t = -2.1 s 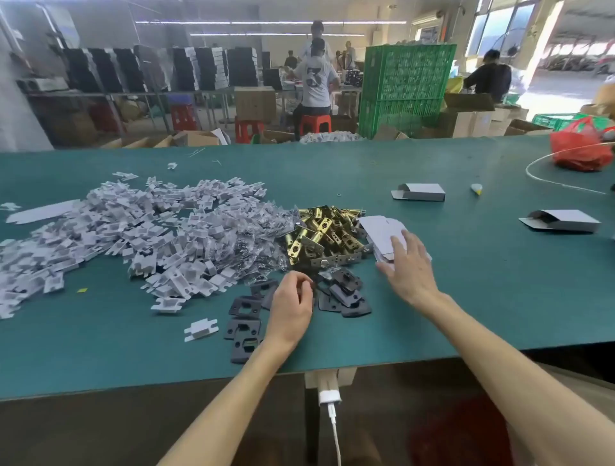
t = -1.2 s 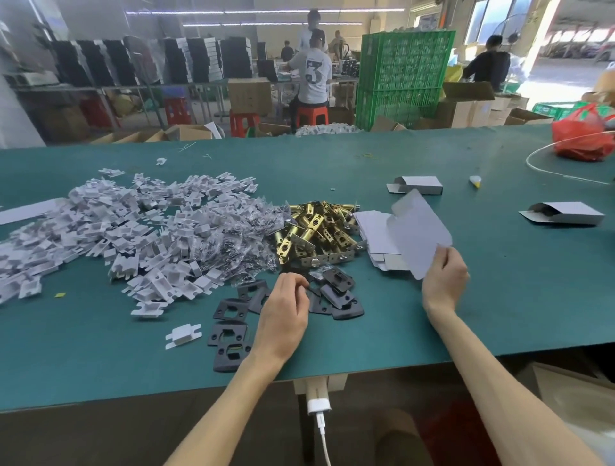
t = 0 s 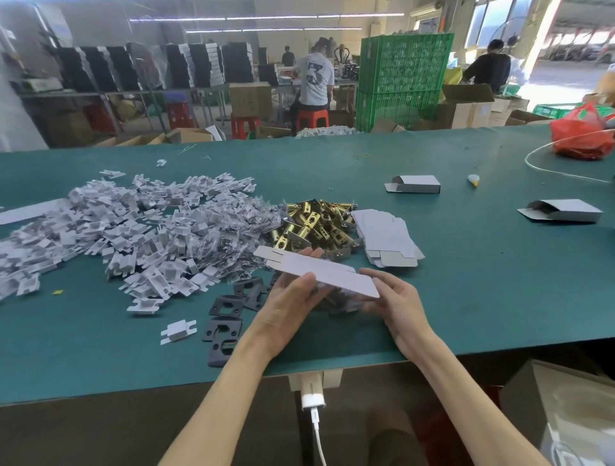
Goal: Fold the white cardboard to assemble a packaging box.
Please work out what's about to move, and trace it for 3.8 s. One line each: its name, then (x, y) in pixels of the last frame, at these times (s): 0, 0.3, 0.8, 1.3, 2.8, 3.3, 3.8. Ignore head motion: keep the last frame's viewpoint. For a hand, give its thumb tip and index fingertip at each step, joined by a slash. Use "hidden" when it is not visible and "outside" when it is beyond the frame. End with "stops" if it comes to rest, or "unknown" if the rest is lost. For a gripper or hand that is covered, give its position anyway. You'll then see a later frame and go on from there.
white cardboard box: (319, 272) (332, 280) (323, 273) (317, 278) (326, 296) (343, 291) (339, 297)
left hand: (319, 276)/(317, 256) (316, 269)/(328, 272) (308, 271)/(311, 264) (329, 292)/(333, 262) (322, 282)/(324, 277) (328, 287)/(331, 279) (326, 282)/(314, 257)
right hand: (367, 282)/(358, 273) (351, 289)/(347, 279) (357, 295)/(365, 265) (353, 294)/(356, 267) (345, 294)/(345, 301) (365, 279)/(367, 306) (351, 284)/(353, 256)

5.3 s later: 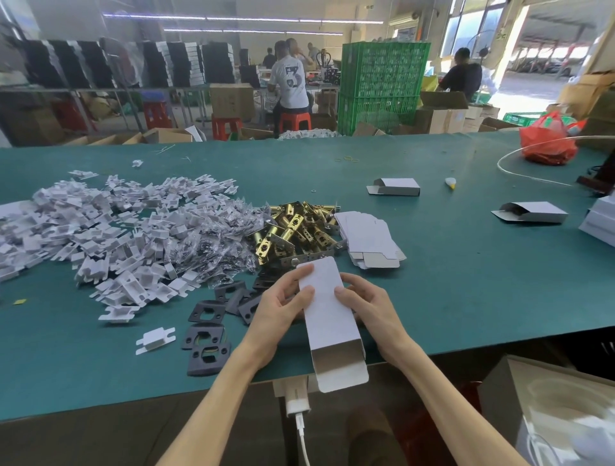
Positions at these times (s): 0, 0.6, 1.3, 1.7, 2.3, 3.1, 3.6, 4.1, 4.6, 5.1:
white cardboard box: (330, 315) (332, 324) (289, 269) (328, 267) (334, 275) (329, 284) stops
left hand: (312, 287)/(313, 267) (316, 285)/(322, 271) (254, 269)/(258, 256) (300, 281)/(294, 258) (301, 286)/(294, 263) (281, 271)/(285, 262) (290, 272)/(291, 263) (278, 269)/(291, 264) (284, 272)/(293, 261) (284, 273)/(302, 264)
right hand: (334, 288)/(331, 274) (330, 287)/(330, 282) (339, 277)/(323, 294) (357, 267)/(338, 268) (355, 274)/(348, 271) (339, 292)/(336, 285) (335, 293)/(336, 290) (339, 288)/(339, 280) (338, 289)/(337, 282) (339, 291)/(337, 285)

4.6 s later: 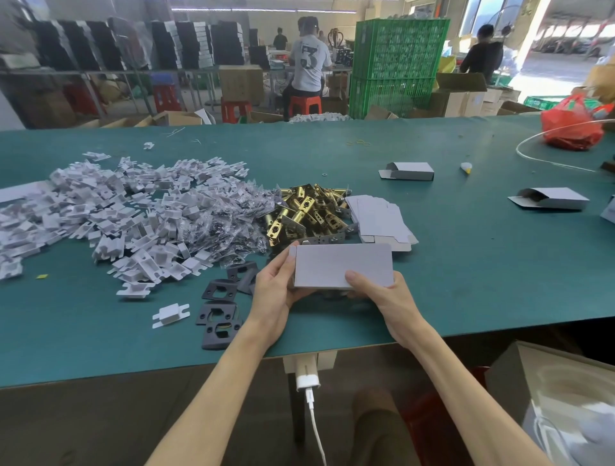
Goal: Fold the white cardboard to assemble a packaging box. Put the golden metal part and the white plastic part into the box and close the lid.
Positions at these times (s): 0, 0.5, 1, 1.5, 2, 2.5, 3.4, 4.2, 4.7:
white cardboard box: (342, 266) (342, 266) (347, 262) (344, 264) (332, 261) (334, 267) (299, 268) (301, 267) (304, 269)
golden metal latch: hidden hidden hidden hidden hidden hidden hidden (313, 205) (308, 180)
left hand: (295, 256)/(304, 245) (294, 257)/(312, 248) (305, 256)/(303, 231) (313, 266)/(296, 239) (295, 257)/(304, 247) (333, 279)/(322, 252) (309, 288)/(297, 267) stops
right hand: (349, 273)/(348, 266) (350, 275)/(348, 270) (350, 272)/(350, 266) (348, 275)/(348, 268) (339, 284)/(353, 237) (349, 267)/(344, 252) (315, 208)/(321, 210) (307, 216)/(307, 206) (314, 176)/(311, 151)

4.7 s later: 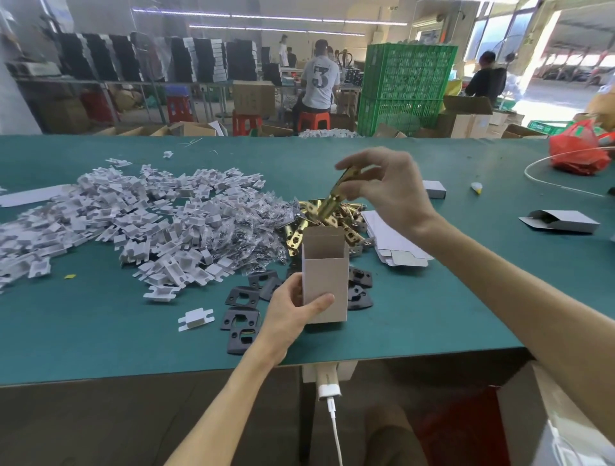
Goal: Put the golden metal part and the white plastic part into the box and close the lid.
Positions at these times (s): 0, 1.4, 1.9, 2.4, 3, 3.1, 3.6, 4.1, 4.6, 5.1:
white cardboard box: (326, 280) (327, 242) (322, 263) (318, 285) (318, 279) (319, 280) (317, 278) (317, 278) (319, 284) (320, 284)
white plastic part: (195, 319) (195, 319) (187, 319) (264, 227) (318, 234) hidden hidden hidden hidden hidden
black strike plate: (360, 277) (360, 277) (360, 277) (360, 277) (360, 277) (360, 277) (360, 277) (358, 270) (311, 246) hidden
left hand: (334, 296)/(322, 278) (315, 300)/(313, 284) unknown
right hand: (342, 191)/(341, 168) (285, 259)/(261, 242) (209, 307)/(196, 305) (256, 238)/(258, 225) (313, 242)/(318, 223) (313, 242)/(321, 235) (352, 245)/(352, 242) (362, 262)/(358, 262) (307, 233)/(305, 235) (327, 246)/(304, 255)

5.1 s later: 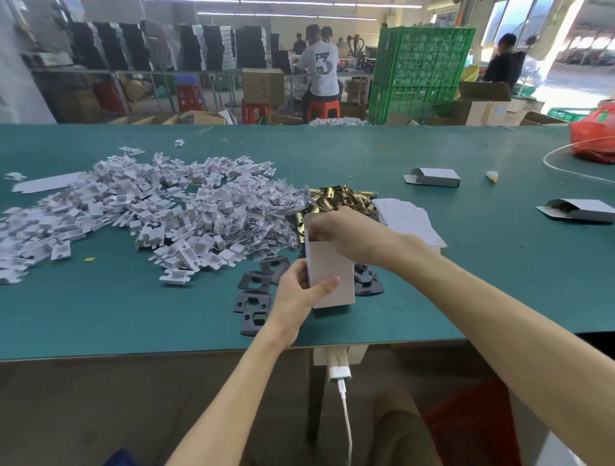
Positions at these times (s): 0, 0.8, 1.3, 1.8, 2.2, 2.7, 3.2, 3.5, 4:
white cardboard box: (331, 269) (332, 272) (331, 243) (330, 253) (330, 253) (329, 264) stops
small clear bag of screws: hidden hidden hidden hidden hidden (305, 197) (334, 230) (337, 234) hidden
right hand: (339, 231)/(315, 239) (304, 241)/(322, 247) (264, 232)/(255, 230) (258, 250)/(249, 221) (265, 241)/(256, 233) (316, 192)/(306, 176) (333, 223)/(333, 222) (327, 217)/(335, 224) (326, 228)/(330, 216)

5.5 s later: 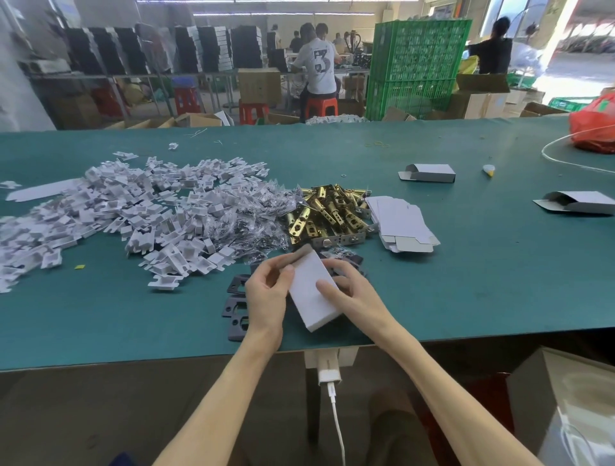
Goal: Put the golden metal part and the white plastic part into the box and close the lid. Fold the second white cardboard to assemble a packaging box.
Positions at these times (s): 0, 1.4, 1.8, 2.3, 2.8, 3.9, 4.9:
white cardboard box: (313, 288) (335, 283) (337, 283) (330, 284) (327, 283) (461, 249) (492, 266)
left hand: (290, 267)/(294, 258) (301, 264)/(304, 253) (301, 271)/(309, 253) (301, 262)/(308, 245) (311, 271)/(309, 245) (306, 273)/(323, 272) (307, 273)/(322, 276)
right hand: (317, 279)/(320, 260) (349, 262)/(347, 262) (351, 261)/(348, 263) (343, 264)/(342, 264) (330, 271)/(341, 262) (446, 251)/(469, 235) (429, 239)/(422, 242)

